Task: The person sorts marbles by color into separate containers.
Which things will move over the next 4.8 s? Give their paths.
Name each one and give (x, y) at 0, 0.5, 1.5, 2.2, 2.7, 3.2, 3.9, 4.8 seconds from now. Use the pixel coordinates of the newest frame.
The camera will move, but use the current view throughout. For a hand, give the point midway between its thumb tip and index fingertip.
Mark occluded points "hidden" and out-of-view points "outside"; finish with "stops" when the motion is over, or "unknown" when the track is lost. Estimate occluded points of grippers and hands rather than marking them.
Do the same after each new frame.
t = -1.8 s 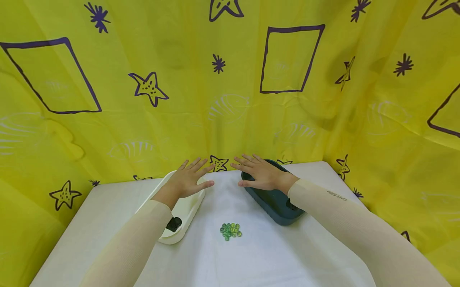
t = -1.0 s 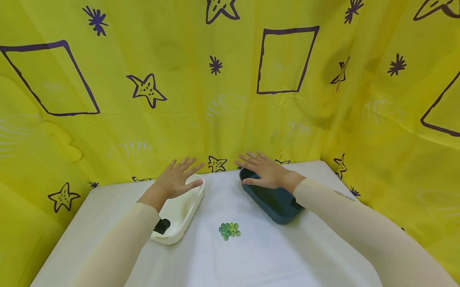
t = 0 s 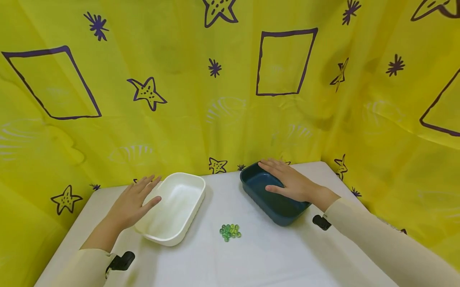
left hand: (163, 189) (151, 195) (142, 205) (143, 208) (142, 211) (139, 212) (140, 214) (141, 216)

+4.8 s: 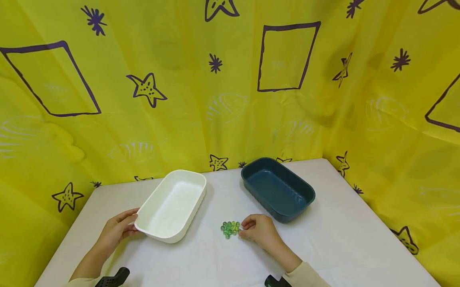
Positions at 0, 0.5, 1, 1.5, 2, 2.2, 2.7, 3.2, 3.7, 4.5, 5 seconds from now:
yellow-green glass marble: (240, 231) (240, 231) (240, 232) (239, 232) (239, 232) (239, 231) (240, 231) (240, 231) (238, 231) (233, 230) (229, 226)
right hand: (244, 232) (242, 233) (242, 234) (242, 234) (241, 234) (242, 234) (243, 234) (242, 234) (241, 235) (236, 233) (232, 228)

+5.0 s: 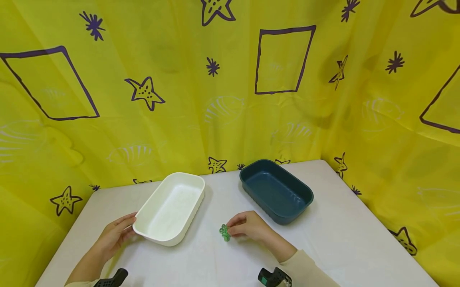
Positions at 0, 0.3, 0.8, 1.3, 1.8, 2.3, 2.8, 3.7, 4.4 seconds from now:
yellow-green glass marble: (227, 228) (224, 225) (220, 221) (215, 218) (208, 216) (202, 211) (196, 212) (184, 209) (173, 212)
right hand: (230, 230) (227, 228) (222, 224) (216, 222) (209, 218) (203, 213) (198, 214) (186, 212) (176, 215)

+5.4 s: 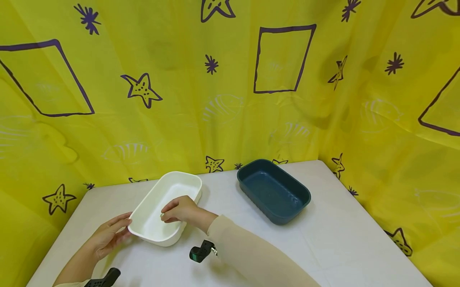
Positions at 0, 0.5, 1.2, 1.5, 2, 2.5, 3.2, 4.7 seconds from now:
yellow-green glass marble: (162, 214) (161, 213) (154, 216) (153, 216) (149, 228) stops
right hand: (164, 217) (162, 216) (155, 219) (154, 220) (154, 219) (164, 209) (213, 207) (236, 225)

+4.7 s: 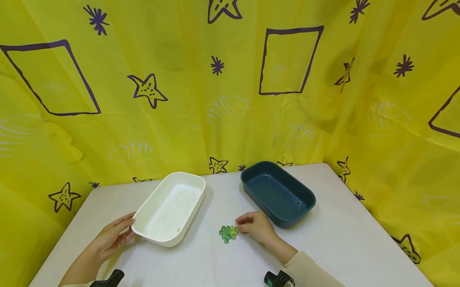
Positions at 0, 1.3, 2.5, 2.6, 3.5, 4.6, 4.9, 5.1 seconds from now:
yellow-green glass marble: (236, 228) (236, 228) (236, 228) (237, 228) (235, 226) (230, 221) (228, 218) (226, 217)
right hand: (240, 227) (239, 229) (240, 230) (240, 230) (237, 228) (232, 222) (230, 221) (229, 219)

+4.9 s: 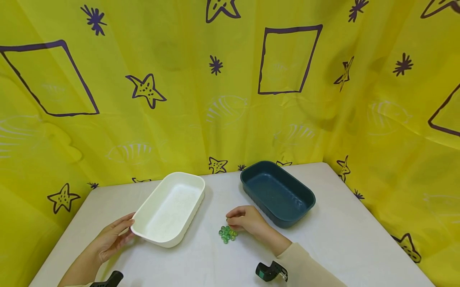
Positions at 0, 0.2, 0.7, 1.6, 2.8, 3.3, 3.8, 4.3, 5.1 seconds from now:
yellow-green glass marble: (227, 218) (225, 218) (221, 215) (214, 214) (199, 213) (192, 216) (185, 218) (179, 220) (169, 220)
right hand: (230, 221) (228, 219) (224, 217) (217, 215) (202, 214) (195, 217) (188, 218) (181, 222) (171, 222)

